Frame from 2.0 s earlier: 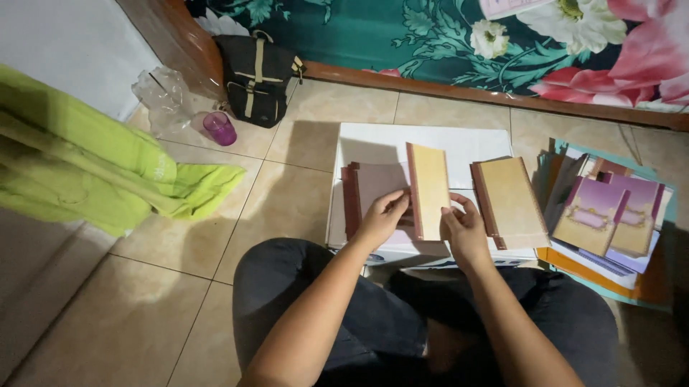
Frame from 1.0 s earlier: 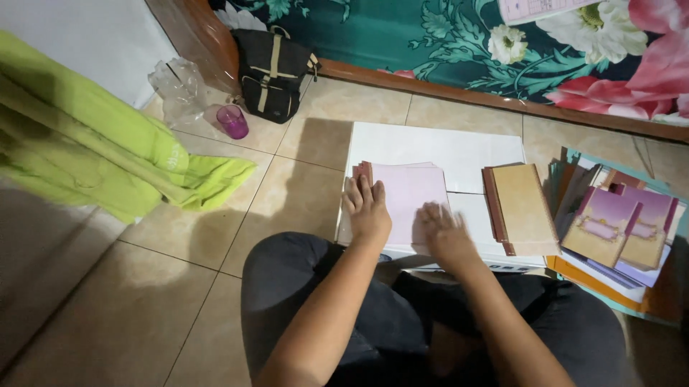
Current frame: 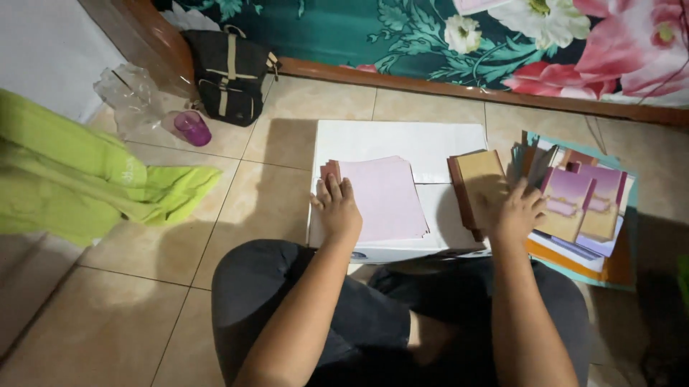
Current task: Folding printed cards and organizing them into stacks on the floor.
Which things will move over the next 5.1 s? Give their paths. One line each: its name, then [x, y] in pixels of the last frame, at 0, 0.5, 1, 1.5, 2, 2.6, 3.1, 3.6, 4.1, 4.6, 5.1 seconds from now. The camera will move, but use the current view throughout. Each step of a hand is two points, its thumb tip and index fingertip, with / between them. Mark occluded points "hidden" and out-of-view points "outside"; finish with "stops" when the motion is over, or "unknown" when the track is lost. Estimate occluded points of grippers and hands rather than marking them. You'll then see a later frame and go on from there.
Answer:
gold card with pink inside: [483, 189] [483, 188] [483, 185] [467, 175] [407, 193] [395, 188] [382, 195] stops
left hand: [347, 203]/[346, 181] [347, 203]/[346, 179] [346, 203]/[345, 179] [356, 199]/[355, 184] [389, 199]/[389, 196] [393, 203]/[390, 207] [371, 196]/[367, 204] [342, 201]/[330, 180] [350, 207]/[350, 183] stops
right hand: [484, 202]/[522, 178] [476, 202]/[506, 190] [480, 204]/[509, 187] [498, 189]/[503, 188] [431, 204]/[432, 203] [396, 223]/[411, 199] [391, 235]/[406, 192] [410, 217]/[420, 200] [367, 194]/[369, 171] [458, 199]/[462, 204] [488, 202]/[506, 191]

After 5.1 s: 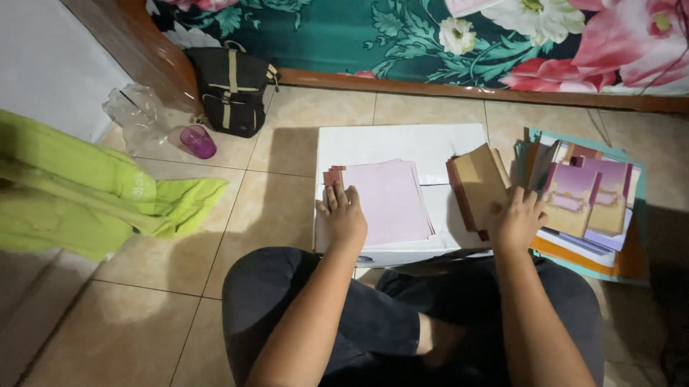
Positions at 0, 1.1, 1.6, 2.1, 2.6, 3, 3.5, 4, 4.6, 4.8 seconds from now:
gold card with pink inside: [483, 185] [360, 209] [366, 201] [366, 201] [366, 201] [366, 201] [366, 201] hidden hidden hidden
gold card with pink inside: hidden [486, 192] [486, 192] [486, 192] [483, 186] [415, 192] [423, 200] [378, 208] [384, 203] [384, 203]
left hand: [351, 212]/[351, 189] [345, 213]/[344, 181] [352, 216]/[355, 196] [356, 215]/[358, 193] [356, 217]/[359, 192] [412, 204]/[404, 214] [407, 214]/[391, 238] [345, 207]/[336, 179] [362, 214]/[358, 197] [362, 213]/[359, 196]
right hand: [491, 206]/[509, 195] [412, 223]/[422, 207] [361, 201]/[361, 174] [408, 232]/[410, 234] [486, 209]/[516, 192] [443, 205]/[444, 197] [389, 250]/[397, 228] [414, 226]/[424, 208] [368, 204]/[371, 178] [382, 236]/[375, 206]

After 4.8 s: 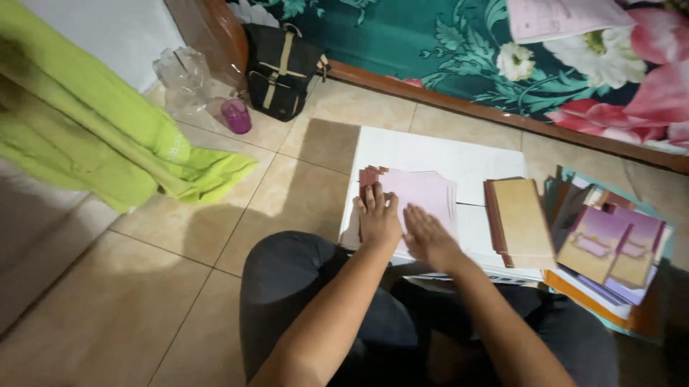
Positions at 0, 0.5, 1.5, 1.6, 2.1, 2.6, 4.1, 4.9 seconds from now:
gold card with pink inside: [521, 218] [521, 218] [512, 210] [505, 210] [492, 216] [484, 196] [417, 211] [417, 211]
left hand: [392, 213]/[392, 195] [388, 212]/[392, 192] [392, 212]/[394, 191] [393, 212]/[393, 191] [394, 213]/[394, 192] [444, 207]/[437, 202] [391, 219]/[395, 198] [391, 213]/[396, 195]
right hand: [409, 239]/[408, 208] [512, 236]/[549, 223] [491, 235]/[532, 226] [490, 236]/[525, 223] [514, 230]/[531, 223] [500, 210]/[506, 211] [411, 242]/[410, 214] [525, 241]/[541, 231]

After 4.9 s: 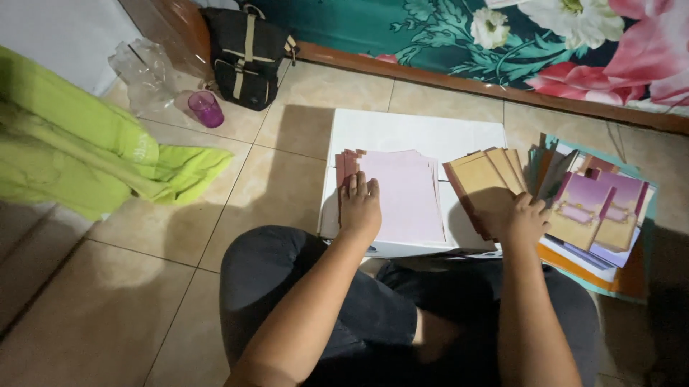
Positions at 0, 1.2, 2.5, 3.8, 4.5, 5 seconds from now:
gold card with pink inside: [480, 192] [422, 189] [399, 194] hidden hidden hidden
gold card with pink inside: hidden [488, 191] [488, 191] [414, 188] [398, 195] [398, 195]
left hand: [370, 201]/[373, 182] [397, 186]/[391, 187] [370, 199]/[378, 180] [385, 188]/[381, 184] [366, 205]/[370, 189] [378, 198]/[369, 187]
right hand: [509, 214]/[524, 203] [429, 215]/[444, 193] [445, 220]/[455, 207] [439, 212]/[443, 198] [394, 209]/[392, 183] [403, 248]/[394, 237]

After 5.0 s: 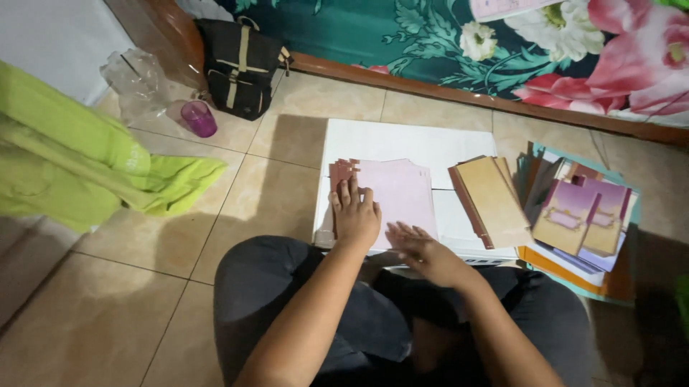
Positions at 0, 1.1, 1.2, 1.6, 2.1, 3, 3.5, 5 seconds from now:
gold card with pink inside: [489, 198] [489, 193] [489, 193] [487, 193] [458, 187] [388, 207] [392, 205] hidden
stack of pink cards: [386, 203] [386, 203] [386, 203] [386, 203] [386, 203] [386, 203] [386, 203] [441, 185]
left hand: [375, 205]/[366, 194] [382, 206]/[370, 194] [383, 206]/[371, 194] [389, 207]/[385, 199] [410, 202]/[409, 198] [364, 210]/[368, 181] [358, 210]/[349, 183] [381, 192]/[370, 168]
right hand: [401, 255]/[391, 244] [483, 212]/[521, 196] [484, 211]/[520, 195] [515, 206]/[515, 208] [485, 199]/[490, 199] [417, 226]/[427, 213] [401, 217]/[402, 209] [450, 188]/[458, 172]

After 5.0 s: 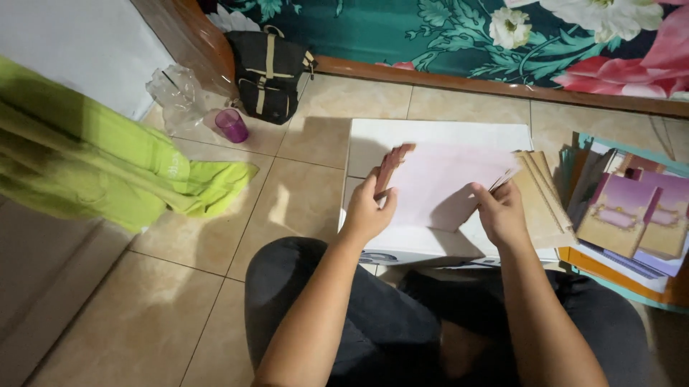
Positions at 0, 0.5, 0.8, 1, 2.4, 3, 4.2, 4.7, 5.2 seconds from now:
gold card with pink inside: [529, 200] [529, 200] [529, 200] [529, 200] [529, 200] [529, 200] [529, 200] [508, 200] [496, 187]
stack of pink cards: [441, 187] [430, 193] [430, 193] [425, 187] [432, 185] [430, 181] [410, 198] [405, 202] [405, 202]
left hand: [397, 192]/[385, 169] [395, 184]/[392, 164] [395, 186]/[381, 168] [392, 183]/[373, 168] [398, 187]/[401, 163] [392, 189]/[378, 169] [409, 204]/[396, 169] [418, 216]/[411, 194] [417, 208]/[409, 191]
right hand: [471, 187]/[480, 169] [461, 191]/[472, 154] [465, 191]/[484, 156] [455, 200]/[467, 174] [464, 186]/[476, 148] [464, 202]/[469, 178] [443, 208]/[450, 191] [539, 221]/[552, 203] [520, 195]/[527, 192]

